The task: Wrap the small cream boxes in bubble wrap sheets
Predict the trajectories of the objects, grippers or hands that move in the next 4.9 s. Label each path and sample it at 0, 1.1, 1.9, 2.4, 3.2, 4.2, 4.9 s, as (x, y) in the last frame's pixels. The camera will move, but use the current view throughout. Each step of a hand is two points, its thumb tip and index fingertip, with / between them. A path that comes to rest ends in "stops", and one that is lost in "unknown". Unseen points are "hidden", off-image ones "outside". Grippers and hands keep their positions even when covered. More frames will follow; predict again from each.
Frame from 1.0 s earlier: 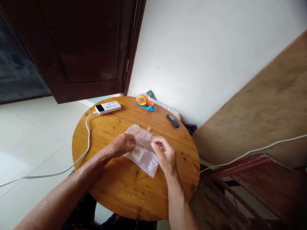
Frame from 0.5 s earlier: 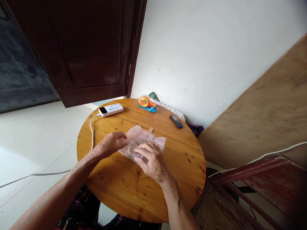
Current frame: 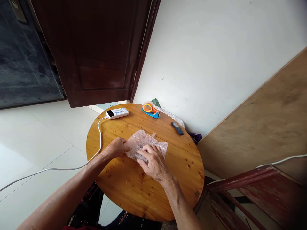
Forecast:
pink bubble wrap sheet: (143, 143) (152, 155) (148, 149) (145, 147) (146, 145) (146, 152) (145, 147)
small cream box with red logo: (138, 153) (147, 161) hidden hidden hidden hidden hidden
left hand: (129, 148)/(126, 149) (136, 167)/(143, 163) (144, 163)/(146, 164) (143, 163)/(147, 156) (143, 158)/(143, 158) (143, 160)/(150, 151) (143, 161)/(149, 157)
right hand: (139, 159)/(136, 153) (156, 163)/(162, 155) (151, 153)/(153, 148) (150, 157)/(149, 148) (147, 166)/(146, 146) (149, 146)/(146, 149) (148, 141)/(150, 138)

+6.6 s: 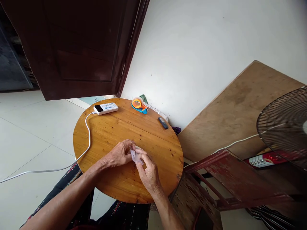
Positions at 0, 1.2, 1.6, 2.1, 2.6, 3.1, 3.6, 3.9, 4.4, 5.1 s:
pink bubble wrap sheet: (136, 156) (137, 149) (136, 149) (134, 151) (133, 149) stops
left hand: (132, 155)/(133, 151) (136, 149)/(136, 144) (134, 153)/(134, 137) (133, 150)/(131, 133) (131, 147)/(131, 135) (132, 145)/(131, 137) (134, 149)/(134, 138) (134, 148)/(134, 139) (134, 149)/(134, 145) (126, 152)/(133, 146)
right hand: (139, 160)/(135, 159) (135, 153)/(136, 144) (140, 137)/(138, 142) (136, 138)/(136, 144) (138, 140)/(134, 143) (138, 141)/(133, 142) (137, 141)/(132, 142) (136, 144)/(131, 143) (135, 147)/(131, 147) (137, 146)/(133, 148)

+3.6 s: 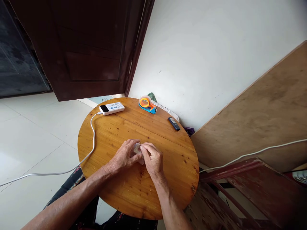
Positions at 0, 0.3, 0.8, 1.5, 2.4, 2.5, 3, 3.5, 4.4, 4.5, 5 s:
left hand: (140, 154)/(140, 142) (140, 153)/(140, 142) (140, 154)/(141, 150) (132, 157)/(139, 151) (130, 148)/(133, 146) (131, 148)/(133, 146) (133, 152)/(138, 148) (130, 150)/(133, 146) (131, 151)/(134, 148) (131, 151)/(134, 149) (134, 153)/(134, 150)
right hand: (143, 146)/(138, 146) (142, 149)/(136, 147) (141, 153)/(136, 152) (143, 151)/(139, 153) (146, 149)/(143, 149) (145, 150)/(141, 150) (147, 150)/(143, 153) (144, 152)/(143, 147) (144, 153)/(142, 149) (143, 155)/(140, 149) (147, 145)/(145, 146)

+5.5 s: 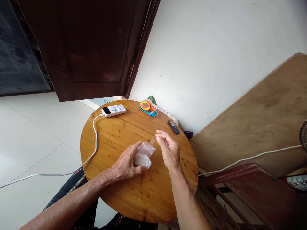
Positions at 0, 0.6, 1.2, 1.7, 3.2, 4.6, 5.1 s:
pink bubble wrap sheet: (144, 155) (149, 152) (149, 154) (151, 156) (143, 162) (150, 158) (147, 159)
small cream box with red logo: (142, 160) (144, 160) (144, 160) (148, 160) (148, 160) (148, 160) (150, 155)
left hand: (144, 168)/(141, 142) (141, 167)/(145, 151) (142, 162)/(144, 152) (130, 149)/(132, 151) (136, 146)/(133, 154) (128, 153)/(132, 145) (129, 153)/(131, 143)
right hand: (158, 137)/(156, 138) (166, 128)/(163, 127) (149, 154)/(147, 150) (164, 166)/(161, 160) (139, 198)/(134, 189) (161, 141)/(155, 138) (155, 151)/(152, 143)

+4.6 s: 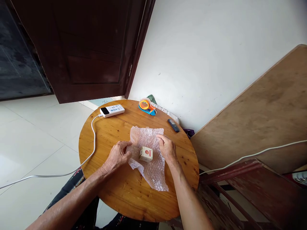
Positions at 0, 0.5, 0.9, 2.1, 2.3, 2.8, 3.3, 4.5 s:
small cream box with red logo: (146, 154) (145, 153) (146, 154) (152, 153) (152, 153) (155, 153) (165, 154) (177, 162)
left hand: (127, 153)/(131, 144) (127, 152)/(130, 143) (127, 152)/(130, 141) (122, 160)/(130, 148) (131, 162)/(139, 153) (132, 168)/(139, 160) (139, 171)/(140, 156) (137, 171)/(141, 157)
right hand: (160, 139)/(154, 136) (153, 150)/(151, 142) (146, 159)/(145, 147) (152, 156)/(150, 146) (151, 156)/(150, 146) (155, 157)/(154, 146) (164, 155)/(166, 147) (149, 151)/(146, 144)

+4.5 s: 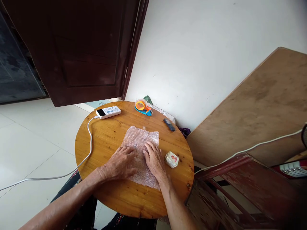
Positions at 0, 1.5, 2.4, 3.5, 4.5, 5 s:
pink bubble wrap sheet: (141, 157) (141, 157) (140, 156) (140, 156) (143, 146) (143, 153)
small cream box with red logo: (172, 160) (172, 160) (170, 161) (140, 152) (143, 155) (143, 155)
left hand: (134, 170)/(138, 156) (139, 155)/(138, 145) (127, 164)/(132, 150) (122, 167)/(122, 172) (137, 145)/(135, 147) (135, 153)/(137, 146)
right hand: (145, 150)/(143, 144) (149, 143)/(150, 137) (170, 163)/(173, 156) (145, 158)/(145, 149) (148, 150)/(147, 152) (148, 158)/(149, 161)

